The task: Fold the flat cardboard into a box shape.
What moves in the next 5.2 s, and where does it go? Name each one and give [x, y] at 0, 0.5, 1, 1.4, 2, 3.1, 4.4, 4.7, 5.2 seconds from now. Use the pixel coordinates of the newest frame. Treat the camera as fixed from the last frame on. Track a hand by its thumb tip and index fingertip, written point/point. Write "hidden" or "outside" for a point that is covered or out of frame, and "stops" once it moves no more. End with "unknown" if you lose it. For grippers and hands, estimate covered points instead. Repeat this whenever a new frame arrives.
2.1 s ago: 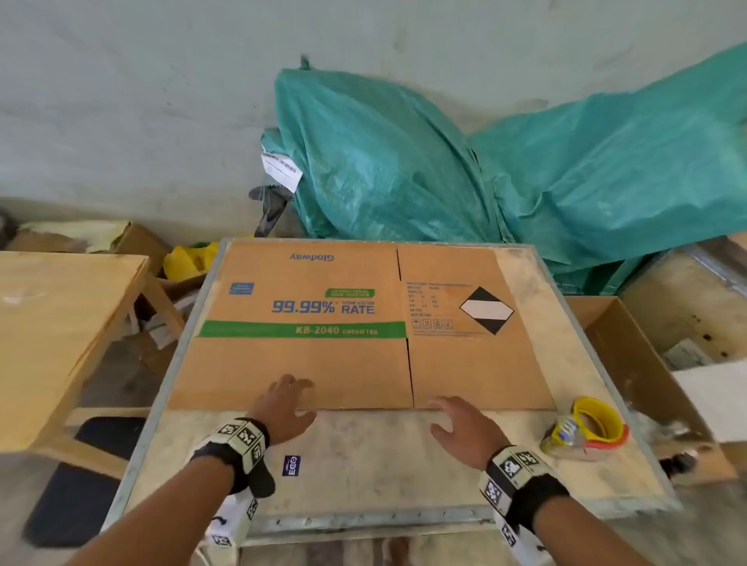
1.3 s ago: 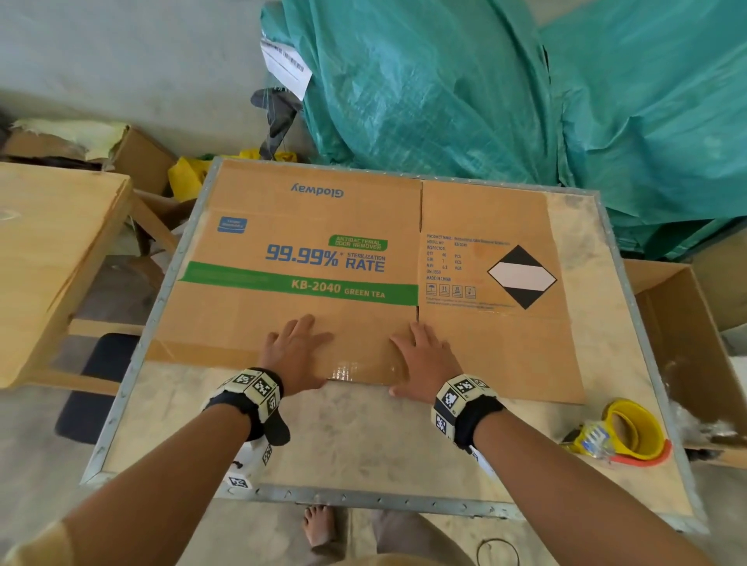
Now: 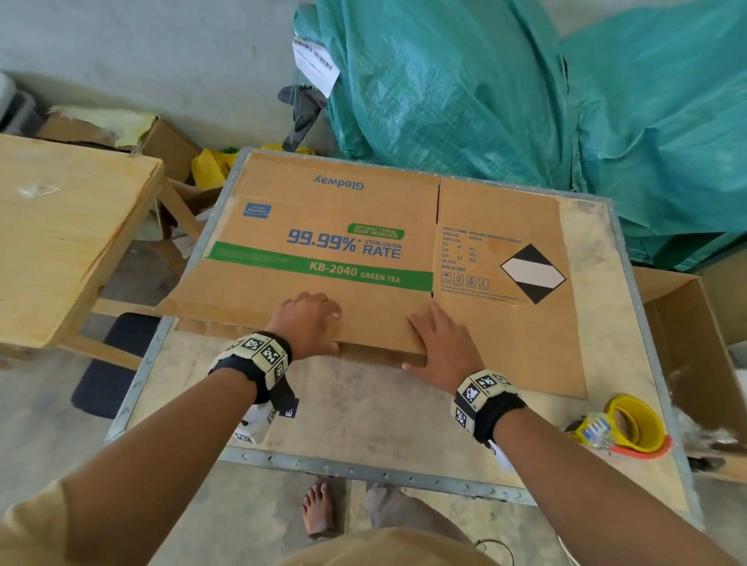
brown cardboard box with green stripe: [388, 266] [384, 268] [382, 268] [383, 266] [389, 261] [402, 143] [385, 145] [386, 148] [391, 153]
left hand: [340, 345]/[339, 315] [318, 357]/[329, 305] [316, 343]/[322, 310] [318, 333]/[317, 306] [319, 322]/[317, 295] outside outside outside [259, 23]/[223, 3]
right hand: [402, 364]/[412, 313] [399, 345]/[398, 318] [398, 360]/[401, 323] [427, 380]/[441, 313] [447, 350]/[449, 322] [555, 29]/[560, 4] [723, 11]/[723, 31] [722, 8]/[728, 27] [710, 31]/outside

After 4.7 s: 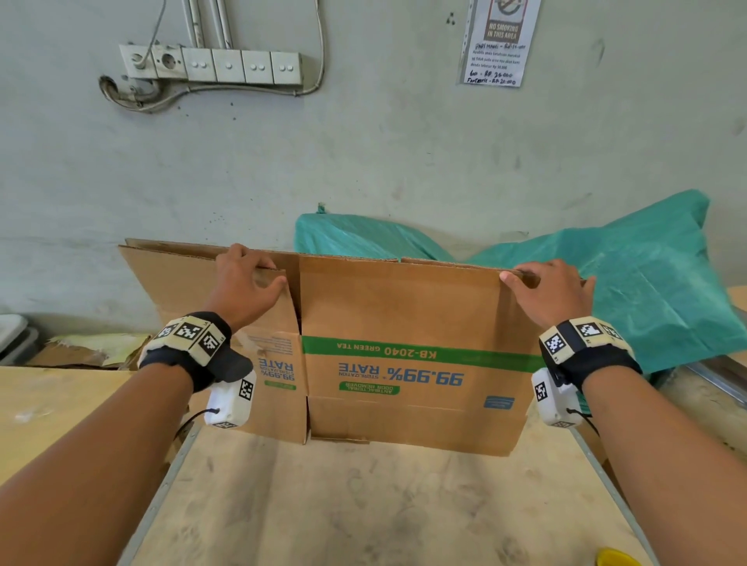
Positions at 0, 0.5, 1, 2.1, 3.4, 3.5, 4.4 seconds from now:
brown cardboard box with green stripe: [350, 348] [353, 352] [366, 351] [384, 381] [364, 404] [363, 404] [381, 414]
left hand: [283, 281]/[273, 273] [276, 296]/[258, 289] [278, 286]/[247, 268] [236, 300]/[228, 268] [161, 303]/[176, 296] [159, 305]/[171, 294] [290, 295]/[256, 271]
right hand: [502, 271]/[514, 275] [500, 281]/[526, 278] [529, 276]/[533, 276] [568, 312]/[555, 316] [502, 326]/[523, 313] [504, 326]/[522, 315] [528, 322]/[534, 307]

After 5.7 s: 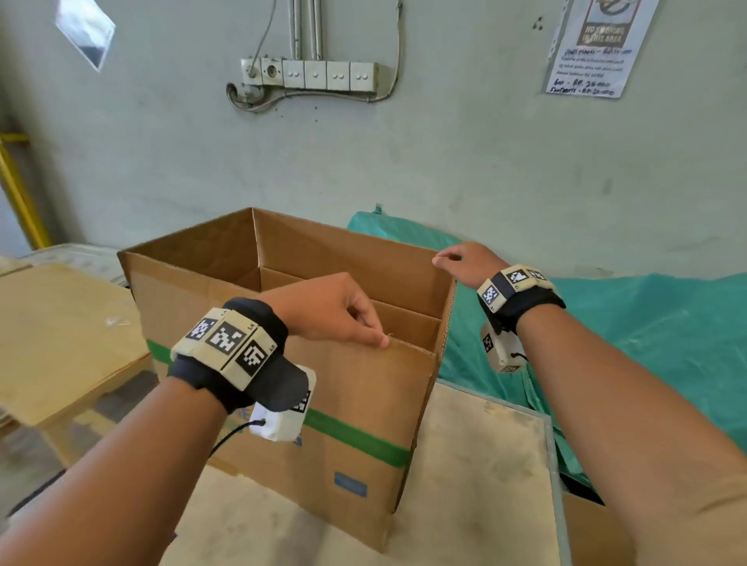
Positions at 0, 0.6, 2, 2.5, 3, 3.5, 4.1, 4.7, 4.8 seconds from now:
brown cardboard box with green stripe: [303, 368] [338, 382] [341, 399] [298, 400] [238, 393] [218, 370] [198, 340] [173, 328] [175, 326]
left hand: [390, 343]/[385, 346] [384, 360]/[379, 360] [386, 351]/[383, 352] [260, 309]/[264, 297] [183, 284]/[191, 257] [145, 269]/[159, 266] [183, 287]/[201, 278] [183, 312]/[212, 296] [186, 315]/[214, 300]
right hand: [433, 259]/[435, 267] [428, 287]/[430, 272] [410, 322]/[400, 319] [380, 345]/[371, 336] [280, 313]/[276, 308] [155, 278]/[166, 269] [140, 267]/[145, 269] stops

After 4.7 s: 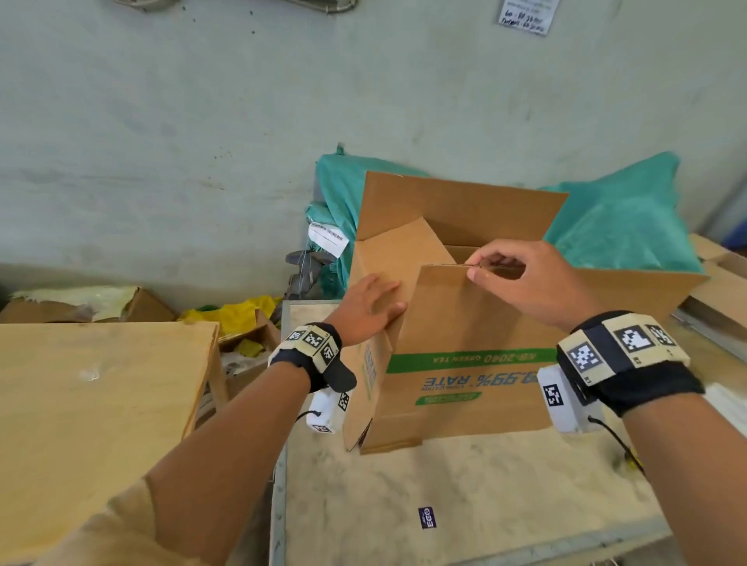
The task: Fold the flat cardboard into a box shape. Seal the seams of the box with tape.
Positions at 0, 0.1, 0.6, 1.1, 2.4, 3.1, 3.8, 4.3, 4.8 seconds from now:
brown cardboard box with green stripe: [479, 321] [478, 319] [477, 323] [470, 323] [474, 329] [467, 337] [466, 338] [473, 339] [467, 338]
left hand: [400, 307]/[396, 283] [398, 310]/[394, 286] [391, 283]/[386, 289] [383, 292]/[376, 269] [386, 299]/[371, 269] [401, 297]/[380, 287] [416, 298]/[401, 285] [427, 298]/[417, 286] unknown
right hand: [468, 272]/[466, 271] [468, 272]/[465, 271] [458, 261]/[453, 249] [430, 302]/[431, 294] [397, 283]/[392, 283] [499, 282]/[504, 266] [531, 299]/[536, 279] [536, 300]/[540, 296] unknown

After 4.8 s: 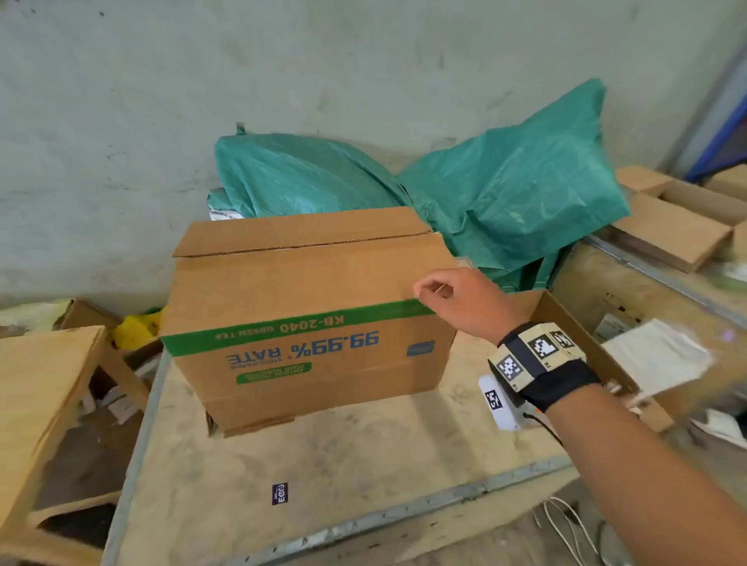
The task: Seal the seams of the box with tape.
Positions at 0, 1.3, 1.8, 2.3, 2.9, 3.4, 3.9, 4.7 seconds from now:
yellow and red tape dispenser: hidden hidden hidden [486, 351] [480, 335] [483, 292] [479, 286] [471, 288]

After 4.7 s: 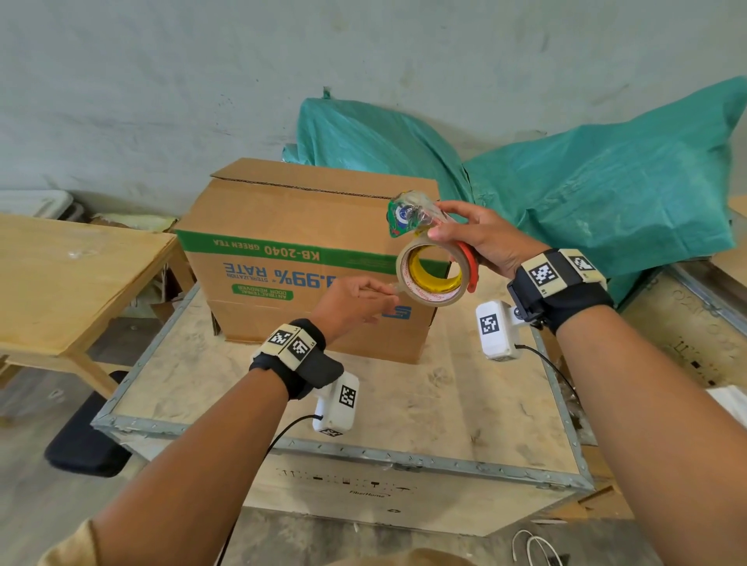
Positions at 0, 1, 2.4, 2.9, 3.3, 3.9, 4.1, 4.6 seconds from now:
yellow and red tape dispenser: [432, 251] [418, 247] [417, 241] [417, 247] [400, 240] [338, 206] [322, 188] [322, 160]
left hand: [399, 298]/[393, 295] [368, 260]/[357, 253] [371, 276]/[398, 327] [362, 266]/[365, 279] [340, 234]/[346, 249] [287, 184]/[289, 199] [268, 164]/[265, 177] [249, 130]/[249, 144]
right hand: [426, 233]/[424, 208] [413, 255]/[411, 213] [416, 241]/[409, 212] [413, 249]/[405, 218] [399, 237]/[390, 197] [317, 219]/[322, 153] [308, 198]/[311, 137] [291, 163]/[303, 124]

